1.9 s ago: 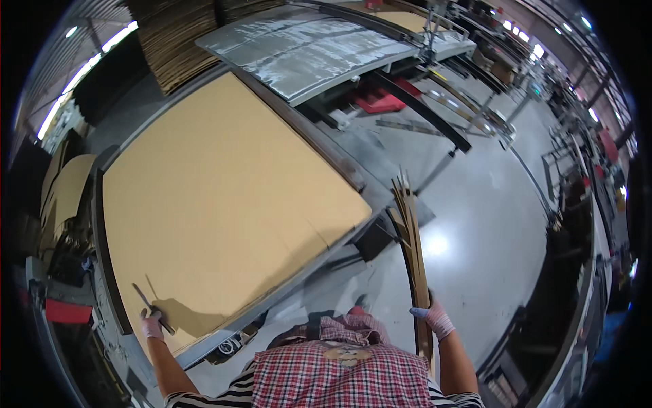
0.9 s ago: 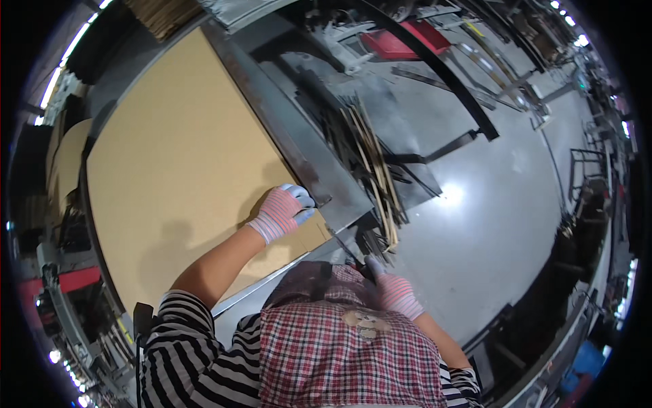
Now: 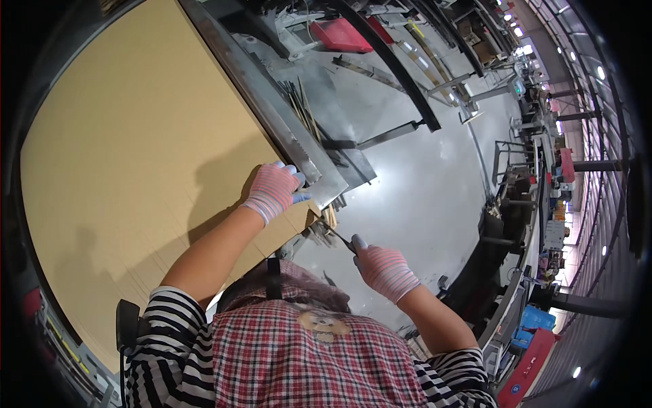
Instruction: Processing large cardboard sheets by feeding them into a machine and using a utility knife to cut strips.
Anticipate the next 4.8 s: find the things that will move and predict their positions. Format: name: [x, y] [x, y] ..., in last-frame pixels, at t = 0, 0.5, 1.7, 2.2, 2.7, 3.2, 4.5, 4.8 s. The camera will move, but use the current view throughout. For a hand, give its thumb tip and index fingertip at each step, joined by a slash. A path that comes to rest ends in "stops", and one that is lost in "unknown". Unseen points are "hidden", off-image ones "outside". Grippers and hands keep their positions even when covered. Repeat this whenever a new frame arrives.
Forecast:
utility knife: [341, 239] [315, 219] [301, 233] [329, 265] [328, 241] hidden [290, 232] [279, 221]
left hand: [307, 198]/[292, 185] [303, 200]/[287, 184] [294, 199]/[277, 182] [298, 198]/[280, 182] [302, 195]/[284, 180] [304, 201]/[290, 176] [304, 214]/[288, 195] [300, 210]/[285, 192]
right hand: [362, 256]/[360, 243] [330, 239]/[331, 229] [325, 241]/[323, 240] [341, 275]/[340, 269] [338, 261]/[347, 253] [317, 232]/[318, 230] [322, 244]/[318, 243] [315, 233]/[312, 234]

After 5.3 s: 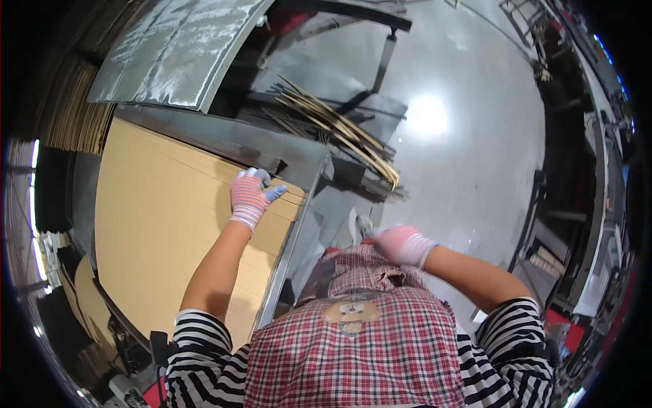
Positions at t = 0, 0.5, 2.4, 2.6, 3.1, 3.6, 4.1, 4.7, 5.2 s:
utility knife: [365, 239] [203, 261] stops
narrow cardboard offcut: hidden [285, 168] [455, 191] [412, 158] hidden hidden hidden hidden hidden
stack of long black-and-tan cardboard strips: hidden hidden hidden hidden hidden [215, 161] [208, 162] [155, 168] [117, 261]
left hand: [287, 191]/[266, 184] [276, 188]/[270, 172] [270, 186]/[269, 175] [269, 192]/[268, 184] [271, 191]/[269, 182] [271, 192]/[267, 184] [263, 191]/[259, 187] [131, 171]/[148, 143] [96, 270]/[91, 245]
right hand: [379, 252]/[377, 244] [298, 170]/[305, 166] [460, 203]/[463, 210] [399, 160]/[406, 154] [301, 188]/[305, 177] [280, 189]/[294, 186] [278, 188]/[291, 185] [308, 223]/[305, 177] [288, 317]/[278, 296]

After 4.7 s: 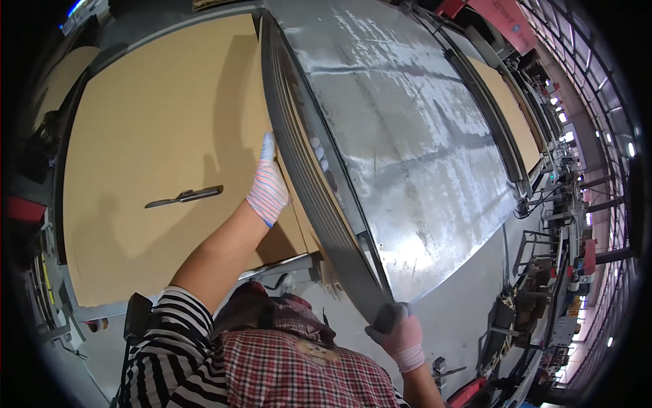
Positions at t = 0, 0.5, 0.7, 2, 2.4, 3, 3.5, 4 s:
stack of long black-and-tan cardboard strips: [306, 178] [157, 199] [89, 223] [79, 275] [71, 259] [69, 241] [68, 212] [65, 219]
left hand: [268, 133]/[314, 139] [110, 161]/[143, 141] [56, 200]/[75, 179] [84, 257]/[97, 263] [90, 264]/[89, 254] [84, 262]/[84, 250] [86, 262]/[86, 249] [75, 273]/[78, 259]
right hand: [368, 333]/[392, 307] [287, 374]/[310, 365] [232, 386]/[246, 379] [137, 385]/[142, 379] [129, 382]/[133, 375] [98, 326]/[106, 323] [100, 312]/[103, 307] [102, 320]/[105, 315]

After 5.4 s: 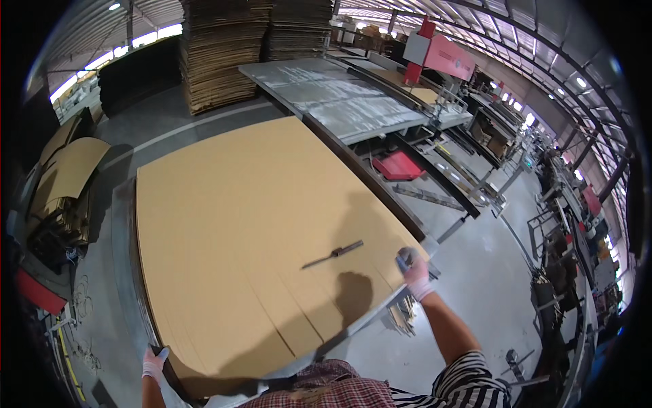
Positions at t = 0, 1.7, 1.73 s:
stack of large tan cardboard sheets: [260, 235] [165, 154] [162, 176]
left hand: [163, 345]/[153, 337] [114, 215]/[106, 219] [113, 222]/[105, 224]
right hand: [396, 259]/[399, 251] [243, 145]/[247, 133] [223, 159]/[227, 146]

